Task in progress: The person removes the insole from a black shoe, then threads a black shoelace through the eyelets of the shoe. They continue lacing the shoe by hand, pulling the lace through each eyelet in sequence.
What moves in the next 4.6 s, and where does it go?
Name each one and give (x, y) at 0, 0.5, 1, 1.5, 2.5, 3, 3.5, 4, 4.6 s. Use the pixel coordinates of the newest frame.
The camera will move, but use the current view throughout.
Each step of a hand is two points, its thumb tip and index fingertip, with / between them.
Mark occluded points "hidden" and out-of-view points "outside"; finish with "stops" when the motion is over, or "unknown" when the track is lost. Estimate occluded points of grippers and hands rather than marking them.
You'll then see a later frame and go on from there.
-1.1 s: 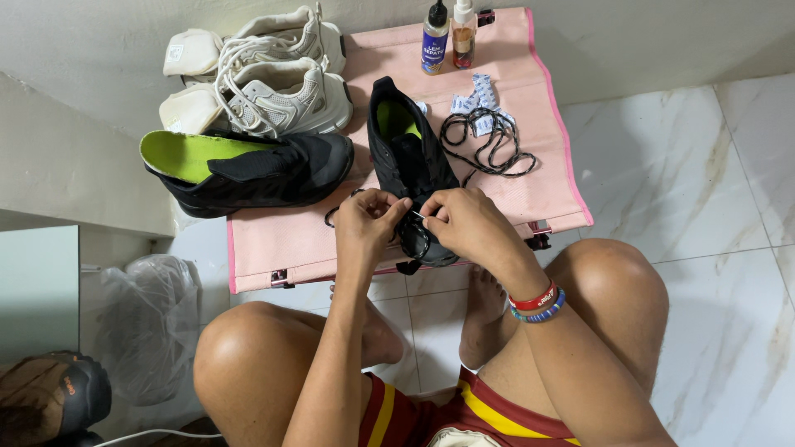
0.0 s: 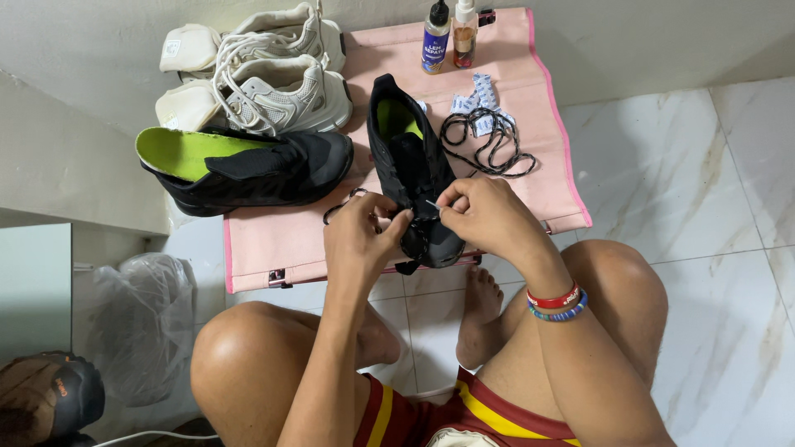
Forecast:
black speckled shoelace: (420, 223) (428, 219) (424, 216) (408, 208) (388, 217) (373, 221) (378, 221) (374, 220) (386, 218)
left hand: (410, 215)/(395, 210) (402, 216)/(400, 217) (393, 210)/(398, 213) (417, 207)/(417, 202) (411, 203)/(411, 203) (400, 200)/(406, 202) (405, 202)/(406, 196) (401, 200)/(403, 198) (388, 193)/(389, 186)
right hand: (446, 214)/(444, 212) (472, 188)/(471, 184) (457, 187)/(450, 176) (411, 195)/(411, 195) (411, 178)/(422, 216) (402, 194)/(400, 194) (404, 178)/(417, 201) (420, 168)/(412, 208) (405, 199)/(411, 195)

